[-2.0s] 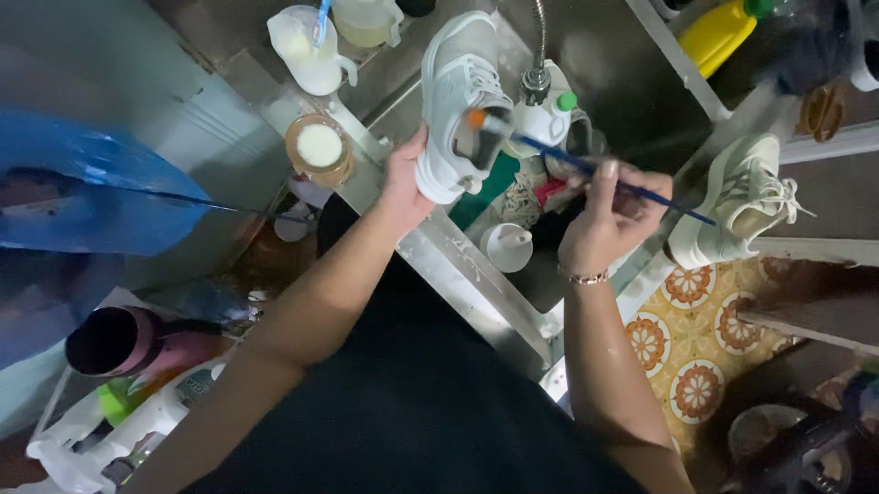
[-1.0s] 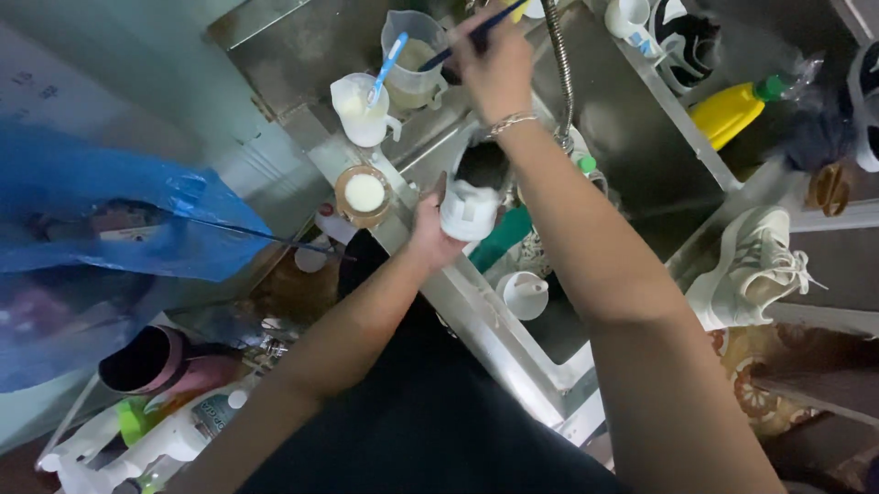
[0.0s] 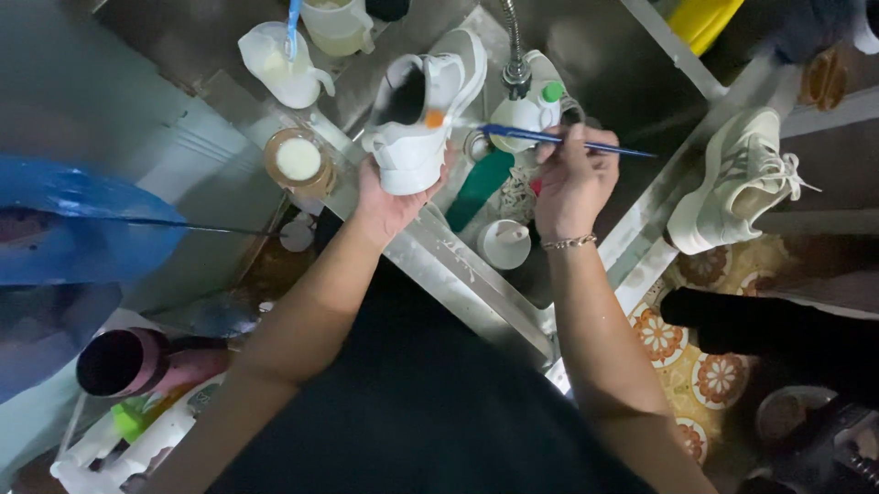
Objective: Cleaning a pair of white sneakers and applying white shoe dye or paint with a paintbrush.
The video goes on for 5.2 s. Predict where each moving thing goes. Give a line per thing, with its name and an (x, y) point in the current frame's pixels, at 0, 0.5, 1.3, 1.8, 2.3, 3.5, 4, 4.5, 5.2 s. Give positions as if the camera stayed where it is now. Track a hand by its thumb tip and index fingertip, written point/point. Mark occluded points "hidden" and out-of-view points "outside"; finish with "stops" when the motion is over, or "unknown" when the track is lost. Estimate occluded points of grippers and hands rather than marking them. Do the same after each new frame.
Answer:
white sneaker with grey mesh toe: (423, 113) (425, 112) (428, 106) (435, 107) (438, 108) (440, 111) (452, 115) stops
blue paintbrush with orange bristles: (538, 136) (535, 130) (563, 118) (581, 108) (588, 114) outside (605, 68) (583, 47) (543, 71)
left hand: (385, 139)/(432, 129) (386, 141)/(437, 133) (381, 135)/(441, 138) (387, 136)/(447, 144) (387, 140)/(445, 145) (397, 144)/(429, 128) (401, 146)/(429, 133) stops
right hand: (582, 127)/(583, 133) (569, 127)/(572, 131) (591, 119)/(595, 126) (607, 117)/(620, 125) (597, 120)/(615, 129) outside (626, 48)/(646, 59) (600, 32)/(625, 44) (546, 58)/(566, 67)

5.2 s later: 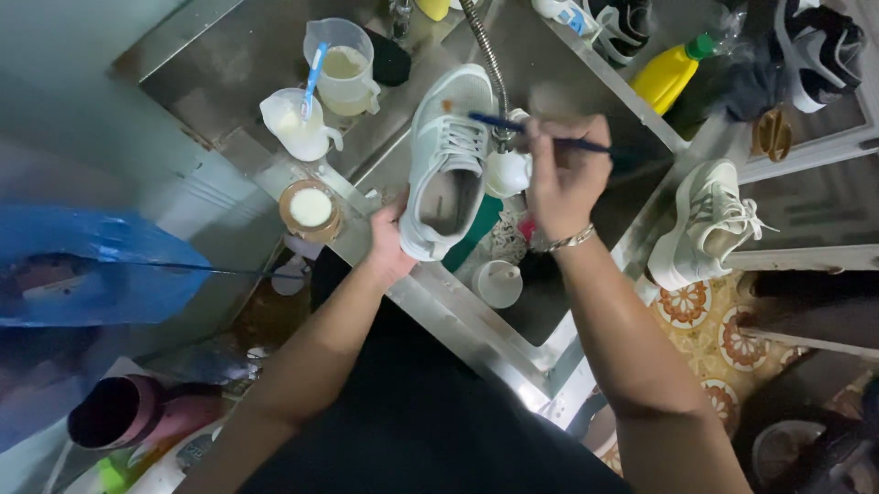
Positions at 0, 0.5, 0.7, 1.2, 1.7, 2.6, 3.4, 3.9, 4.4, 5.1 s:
blue paintbrush with orange bristles: (538, 133) (537, 136) (597, 127) (590, 145) (597, 120) (483, 46) (545, 185) (528, 161) (536, 156) (542, 196)
right hand: (540, 122)/(558, 130) (548, 128)/(570, 132) (607, 112)/(626, 125) (608, 126)/(629, 133) (603, 104)/(623, 115) (503, 33)/(517, 33) (559, 164)/(575, 167) (523, 142)/(539, 140) (530, 152)/(558, 145) (530, 191)/(550, 188)

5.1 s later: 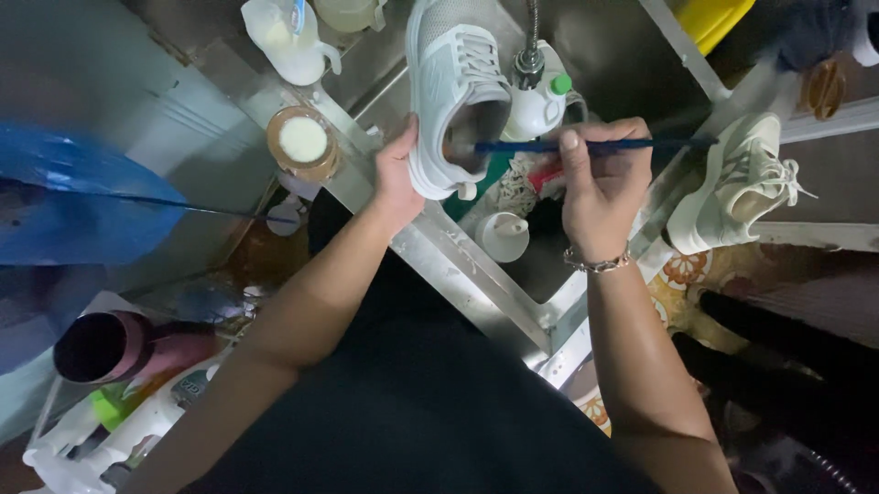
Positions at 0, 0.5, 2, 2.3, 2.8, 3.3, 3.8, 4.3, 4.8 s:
white sneaker with grey mesh toe: (456, 93) (452, 92) (454, 89) (456, 90) (460, 94) (471, 118) (423, 124) (464, 110) (500, 43)
blue paintbrush with orange bristles: (577, 145) (615, 114) (638, 33) (617, 40) (615, 139) (521, 123) (468, 119) (501, 142) hidden
left hand: (410, 121)/(434, 109) (406, 124)/(432, 116) (406, 127)/(435, 112) (409, 131)/(437, 115) (421, 134)/(447, 120) (449, 171)/(437, 134) (430, 175)/(419, 186) stops
right hand: (563, 138)/(588, 137) (608, 96)/(638, 102) (665, 16)/(686, 29) (647, 28)/(662, 38) (603, 127)/(603, 112) (524, 153)/(522, 136) (482, 136)/(472, 119) (501, 149)/(500, 131) (493, 104)/(501, 107)

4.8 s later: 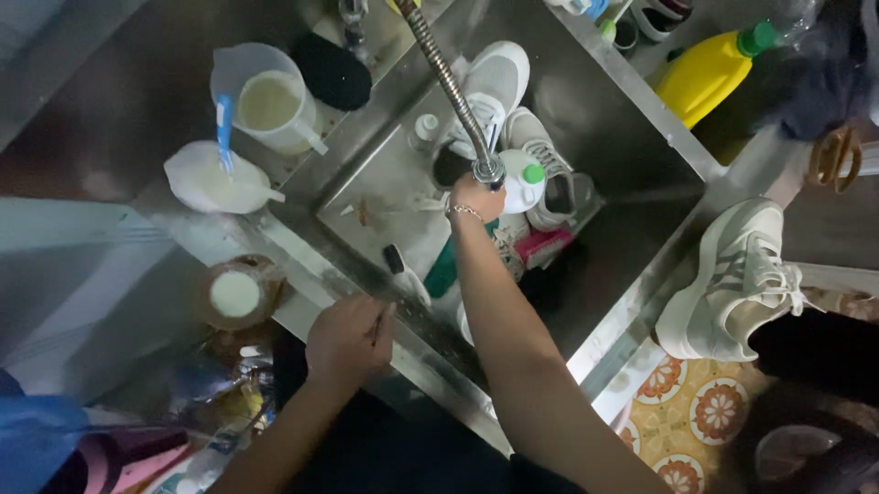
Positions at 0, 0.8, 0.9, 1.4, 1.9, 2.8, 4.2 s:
white sneaker with grey mesh toe: (481, 107) (481, 69) stops
blue paintbrush with orange bristles: hidden hidden hidden (427, 142) (403, 66) (392, 168) hidden
flexible metal faucet hose: (448, 82) (448, 82) (448, 82) (448, 82) (448, 82) (386, 130) (427, 128)
left hand: (392, 310)/(381, 318) (390, 311)/(383, 314) (389, 310)/(381, 315) (388, 310)/(381, 313) (389, 316)/(380, 318) (390, 278)/(364, 241) (441, 226)/(436, 200)
right hand: (477, 172)/(487, 172) (476, 115)/(493, 113) (470, 110)/(494, 104) (411, 134)/(431, 105) (365, 41)/outside (373, 212)/(380, 203) (435, 225)/(442, 229)

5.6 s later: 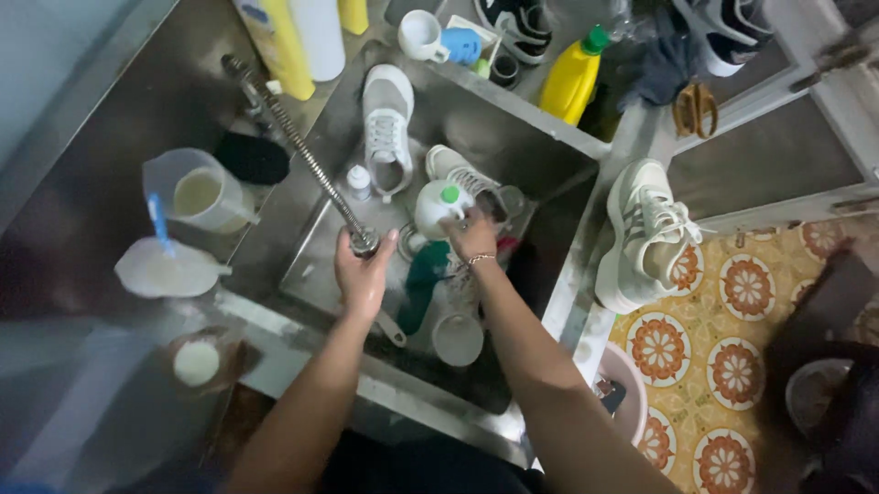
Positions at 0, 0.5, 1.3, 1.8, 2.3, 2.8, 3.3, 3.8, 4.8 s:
white sneaker with grey mesh toe: (470, 185) (470, 185) (470, 185) (470, 185) (472, 205) (425, 263) (423, 254) (421, 245) (437, 233)
white jug with green cap: (442, 209) (496, 177) (509, 66) (504, 80) stops
flexible metal faucet hose: (308, 158) (295, 142) (283, 139) (294, 139) (315, 133) (353, 174) (378, 216) (379, 220) (384, 235)
left hand: (393, 233)/(374, 232) (388, 210)/(371, 215) (375, 200)/(360, 206) (384, 205)/(370, 209) (406, 208)/(394, 212) (404, 247)/(392, 232) (393, 247)/(394, 222) (393, 246)/(393, 224) (381, 254)/(386, 237)
right hand: (447, 218)/(471, 205) (526, 180)/(527, 188) (521, 77)/(526, 75) (487, 179)/(496, 159) (491, 233)/(499, 219) (442, 283)/(455, 280) (425, 286)/(446, 275) (423, 288)/(443, 267) (431, 273)/(440, 253)

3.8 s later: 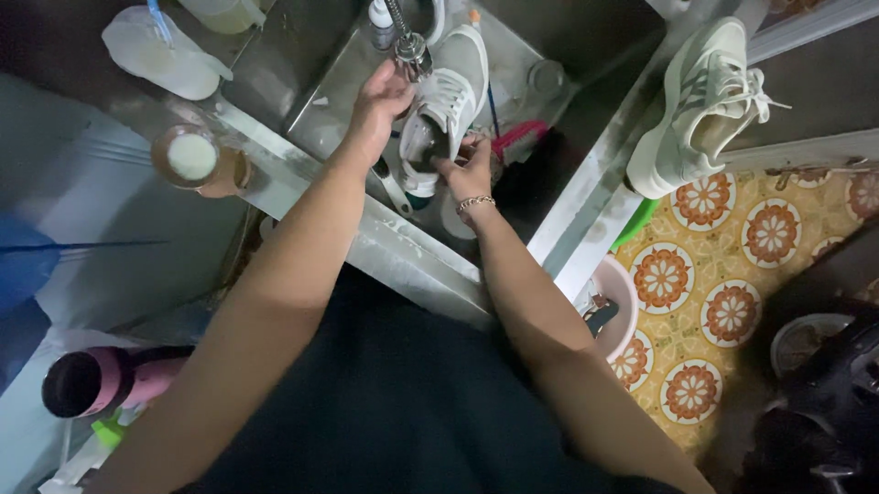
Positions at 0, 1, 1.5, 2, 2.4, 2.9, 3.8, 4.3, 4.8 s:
white sneaker with grey mesh toe: (444, 113) (463, 110) (439, 112) (459, 93) (518, 72) (530, 48) (452, 107) (379, 147) (372, 150)
flexible metal faucet hose: (401, 27) (405, 35) (399, 39) (386, 10) outside outside stops
left hand: (413, 92)/(417, 66) (399, 93)/(407, 77) (391, 94)/(402, 83) (391, 77)/(405, 68) (396, 89)/(401, 92) outside (451, 189)/(403, 128) (382, 208)/(344, 154) (371, 207)/(335, 159)
right hand: (437, 160)/(463, 142) (448, 151)/(462, 133) (448, 151)/(444, 149) (453, 142)/(451, 131) (509, 93)/(515, 79) (530, 68)/(536, 47) (483, 123)/(478, 121) (467, 99)/(454, 107) (445, 140)/(452, 130)

